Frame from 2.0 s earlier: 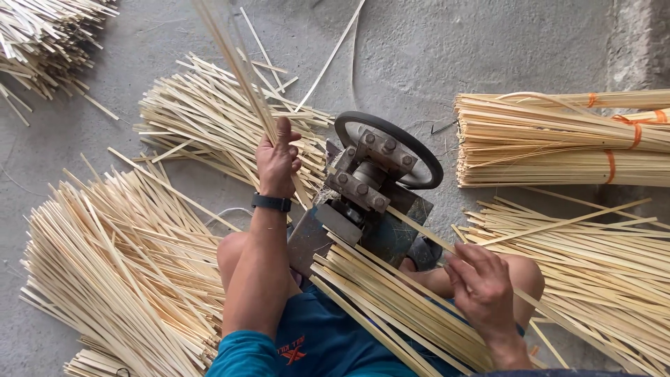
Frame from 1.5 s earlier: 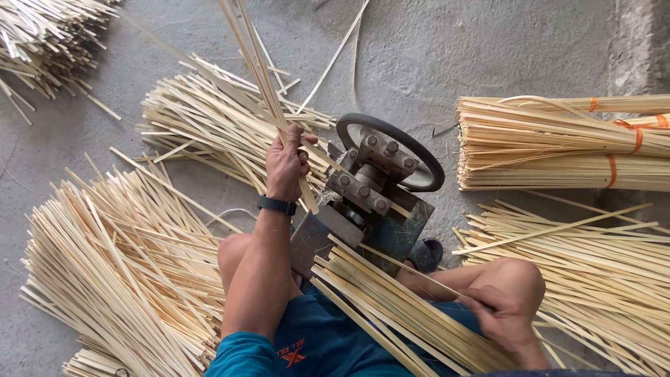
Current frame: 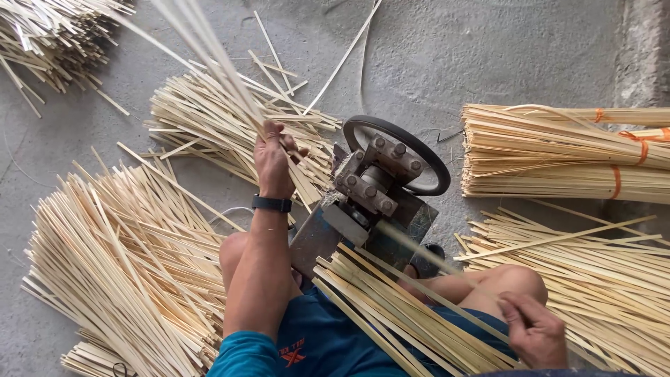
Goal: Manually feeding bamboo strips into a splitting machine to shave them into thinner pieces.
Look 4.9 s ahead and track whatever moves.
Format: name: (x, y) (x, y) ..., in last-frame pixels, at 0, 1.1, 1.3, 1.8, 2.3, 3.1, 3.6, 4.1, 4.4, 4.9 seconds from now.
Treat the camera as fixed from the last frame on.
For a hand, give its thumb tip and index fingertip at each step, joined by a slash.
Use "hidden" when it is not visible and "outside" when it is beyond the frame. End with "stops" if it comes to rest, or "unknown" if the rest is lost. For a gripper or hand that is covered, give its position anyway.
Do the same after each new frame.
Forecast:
bunch of shaved bamboo strips: (228, 79) (252, 75) (219, 73) (267, 85) (268, 83) (271, 83) (264, 79) (261, 83) (267, 85) (245, 79)
flat bamboo strip: hidden (494, 284) (487, 282) (495, 274) (239, 98) hidden hidden hidden hidden hidden
flat bamboo strip: hidden hidden hidden hidden hidden (429, 303) (481, 290) (495, 279) (336, 165) (229, 96)
left hand: (268, 124)/(284, 128) (286, 126)/(299, 133) (270, 127)/(285, 133) (301, 132)/(309, 141) (301, 129)/(309, 137) (303, 128)/(312, 138) (293, 130)/(304, 134) (297, 130)/(302, 136) (300, 129)/(304, 136) (281, 126)/(294, 133)
right hand: (498, 306)/(497, 300) (480, 281)/(484, 273) (472, 287)/(472, 280) (430, 273)/(435, 257) (443, 310)/(441, 301) (422, 303)/(416, 285) (490, 301)/(486, 289) (448, 280)/(447, 263) (415, 323)/(418, 308) (484, 304)/(481, 296)

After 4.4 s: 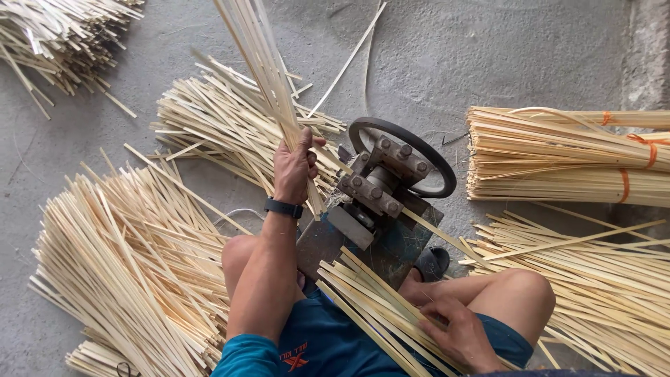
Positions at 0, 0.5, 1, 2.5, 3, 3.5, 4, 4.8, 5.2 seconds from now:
bunch of shaved bamboo strips: (272, 84) (251, 78) (260, 79) (258, 80) (264, 81) (253, 77) (266, 81) (246, 77) (272, 76)
flat bamboo strip: (340, 164) (235, 95) hidden hidden hidden hidden hidden hidden hidden
flat bamboo strip: hidden (488, 297) (496, 280) hidden hidden hidden hidden hidden hidden
flat bamboo strip: hidden hidden hidden hidden (469, 305) (500, 282) (282, 115) hidden hidden
flat bamboo strip: hidden hidden hidden hidden hidden hidden hidden (503, 285) (348, 168)
left hand: (305, 128)/(309, 135) (286, 125)/(299, 132) (302, 129)/(307, 132) (303, 128)/(306, 133) (304, 128)/(310, 134) (302, 128)/(302, 133) (308, 129)/(313, 135) (292, 123)/(296, 129) (310, 129)/(313, 134)
right hand: (419, 323)/(422, 308) (489, 304)/(486, 296) (486, 279)/(487, 273) (443, 300)/(447, 286) (468, 313)/(465, 300) (447, 269)/(453, 247) (448, 314)/(448, 313) (479, 282)/(480, 268) (431, 336)/(435, 326)

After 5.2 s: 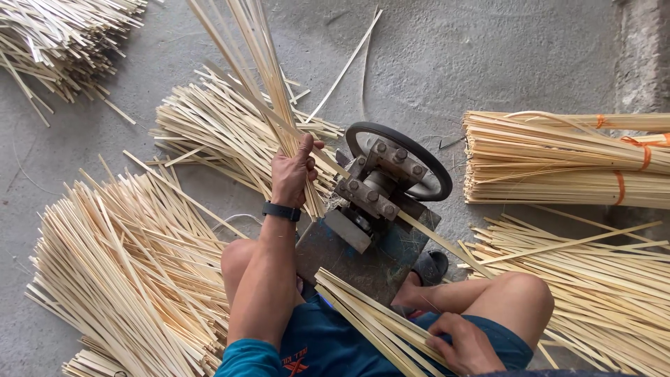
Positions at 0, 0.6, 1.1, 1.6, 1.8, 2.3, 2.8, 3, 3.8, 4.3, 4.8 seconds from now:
bunch of shaved bamboo strips: (270, 84) (258, 86) (239, 84) (271, 88) (263, 88) (244, 88) (260, 92) (253, 92) (249, 94) (242, 91) (253, 90)
flat bamboo strip: (345, 174) (227, 91) hidden hidden hidden hidden hidden hidden hidden hidden hidden
flat bamboo strip: hidden (477, 307) (495, 285) (286, 121) (237, 93) hidden hidden hidden hidden hidden hidden
flat bamboo strip: hidden (472, 313) (479, 318) (466, 314) (509, 291) (499, 277) (247, 103) (232, 98) hidden hidden hidden
flat bamboo strip: hidden hidden hidden hidden hidden hidden (450, 325) (487, 308) (309, 155) (216, 94) hidden
flat bamboo strip: hidden hidden hidden hidden hidden hidden hidden hidden hidden (487, 311) (498, 287)
left hand: (307, 135)/(311, 140) (295, 133)/(303, 138) (290, 132)/(289, 139) (312, 138)/(312, 140) (305, 138)/(310, 141) (299, 137)/(294, 139) (306, 137)/(306, 138) (292, 135)/(296, 138) (302, 136)/(302, 137) (287, 133)/(291, 135) (306, 143)/(299, 139)
right hand: (430, 341)/(433, 331) (485, 315)/(483, 309) (476, 281)/(476, 270) (459, 315)/(459, 310) (517, 304)/(522, 292) (460, 299)/(461, 277) (455, 328)/(452, 323) (501, 314)/(499, 308) (428, 349)/(429, 344) (486, 315)/(489, 309) (446, 280)/(453, 261)

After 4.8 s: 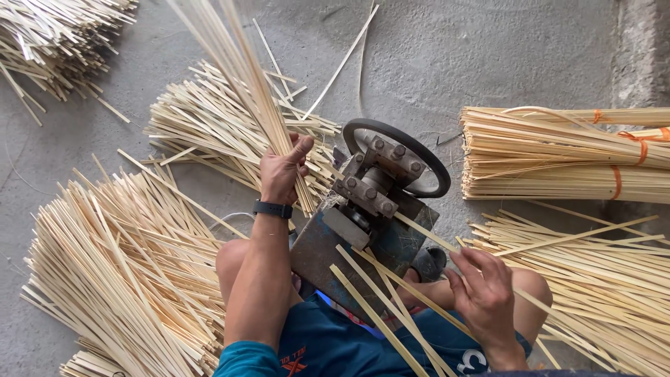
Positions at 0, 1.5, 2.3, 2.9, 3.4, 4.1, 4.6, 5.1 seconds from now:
bunch of shaved bamboo strips: (249, 84) (259, 86) (214, 84) (244, 78) (250, 74) (253, 74) (254, 78) (244, 77)
flat bamboo strip: hidden (419, 331) (493, 293) (412, 225) (225, 91) hidden hidden hidden
flat bamboo strip: hidden hidden (456, 320) (460, 319) (455, 329) (500, 290) (280, 124) (212, 91)
flat bamboo strip: hidden hidden hidden hidden hidden hidden (417, 343) (464, 314)
left hand: (304, 137)/(297, 134) (304, 131)/(303, 134) (266, 129)/(273, 133) (298, 132)/(297, 131) (295, 133)/(297, 136) (307, 140)/(297, 133) (300, 135)/(301, 133) (285, 130)/(286, 131)
right hand: (446, 273)/(452, 254) (413, 331)/(416, 324) (477, 288)/(475, 278) (440, 299)/(437, 281) (446, 335)/(444, 320) (463, 281)/(467, 261) (410, 346)/(408, 336) (441, 303)/(439, 295)

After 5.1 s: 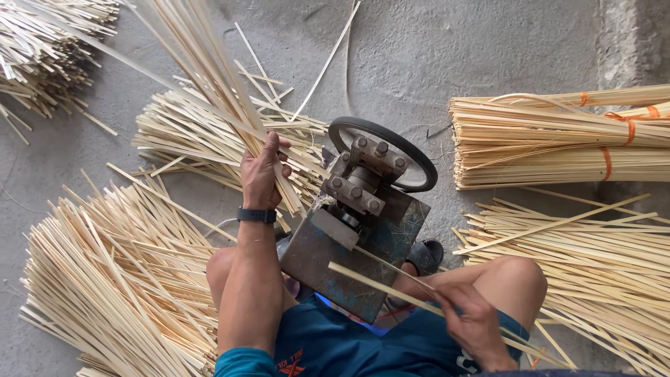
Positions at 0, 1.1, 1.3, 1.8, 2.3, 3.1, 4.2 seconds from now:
bunch of shaved bamboo strips: (225, 84) (240, 90) (233, 96) (198, 95) (223, 92) (521, 182) hidden
flat bamboo strip: (461, 307) (374, 207) (259, 131) hidden hidden hidden hidden
flat bamboo strip: (461, 320) (480, 334) (470, 326) (492, 276) (269, 130) hidden hidden
left hand: (270, 134)/(272, 135) (293, 141)/(288, 138) (287, 139)/(287, 137) (259, 134)/(262, 136) (285, 139)/(281, 138) (435, 316)/(441, 304) outside
right hand: (437, 298)/(435, 289) (433, 340)/(434, 320) (460, 332)/(455, 319) (468, 274)/(469, 259) (471, 290)/(477, 274) (524, 375)/(519, 270) (392, 166)/(389, 165)

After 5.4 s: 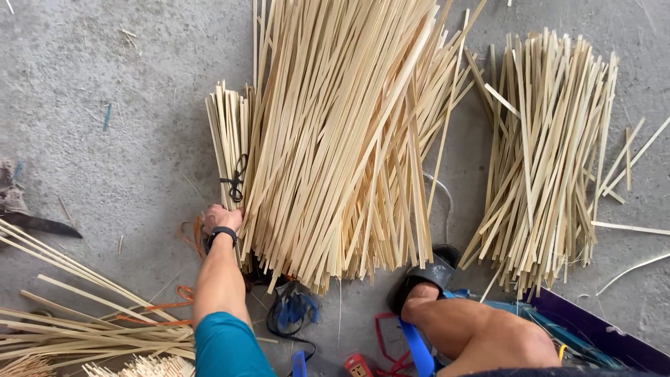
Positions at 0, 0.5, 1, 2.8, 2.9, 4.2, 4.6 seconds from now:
bamboo bundle tied with black cord: (231, 178) hidden outside outside outside outside outside
left hand: (239, 209)/(224, 212) (189, 198)/(178, 204) outside outside outside outside outside

